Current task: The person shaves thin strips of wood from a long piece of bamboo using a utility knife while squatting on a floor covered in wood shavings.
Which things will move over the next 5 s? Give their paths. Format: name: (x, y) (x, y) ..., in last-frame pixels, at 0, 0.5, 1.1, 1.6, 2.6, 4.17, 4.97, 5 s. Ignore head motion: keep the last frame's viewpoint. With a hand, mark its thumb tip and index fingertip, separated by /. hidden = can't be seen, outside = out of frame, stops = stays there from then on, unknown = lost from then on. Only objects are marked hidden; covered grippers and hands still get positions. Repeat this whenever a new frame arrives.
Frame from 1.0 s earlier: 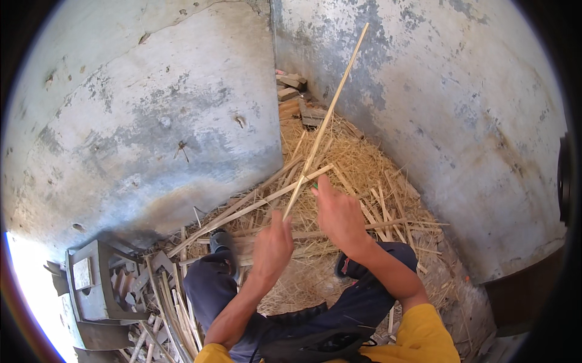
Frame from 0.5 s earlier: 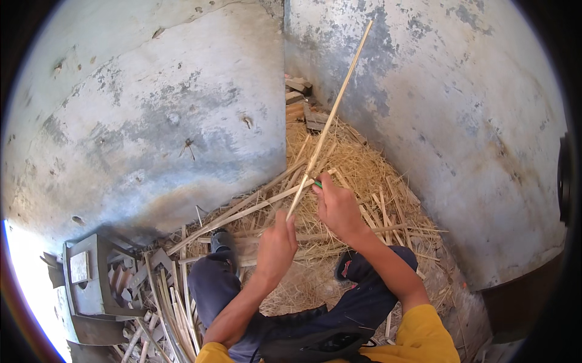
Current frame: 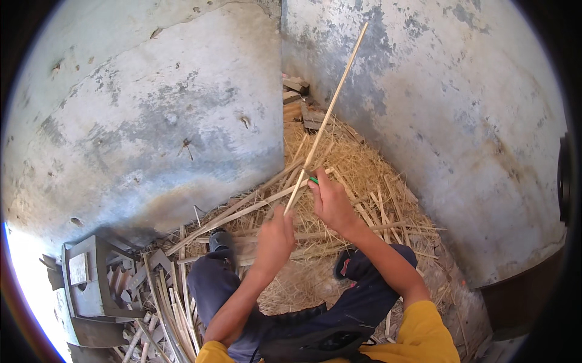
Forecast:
long bamboo strip: (326, 121) (330, 120) (323, 120) (333, 112) (214, 145) (347, 134) (359, 140) (354, 140)
green utility knife: (314, 181) (316, 180) (323, 181) (329, 182) (319, 200) (327, 200) (331, 209) (331, 209)
left hand: (291, 213)/(285, 217) (281, 209)/(285, 219) (286, 211)/(280, 216) (283, 205)/(285, 230) (255, 198)/(282, 201) (284, 202)/(271, 200) (313, 218)/(300, 211) (312, 218)/(300, 211)
right hand: (307, 183)/(312, 176) (313, 185)/(320, 181) (315, 189)/(322, 185) (324, 187)/(317, 185) (301, 210)/(302, 187) (320, 206)/(317, 189) (324, 217)/(326, 193) (325, 217)/(326, 193)

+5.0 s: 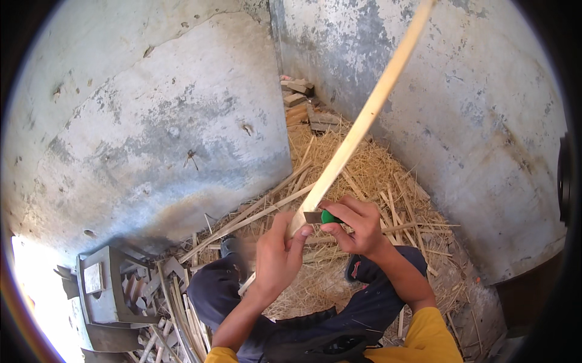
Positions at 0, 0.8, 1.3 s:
long bamboo strip: (350, 143) (321, 122) (326, 119)
green utility knife: (328, 217) (312, 208) (320, 193)
left hand: (310, 227)/(298, 220) (293, 224)/(288, 226) (294, 225)/(288, 229)
right hand: (322, 225)/(322, 201) (307, 214)/(308, 198) (315, 198)/(318, 183)

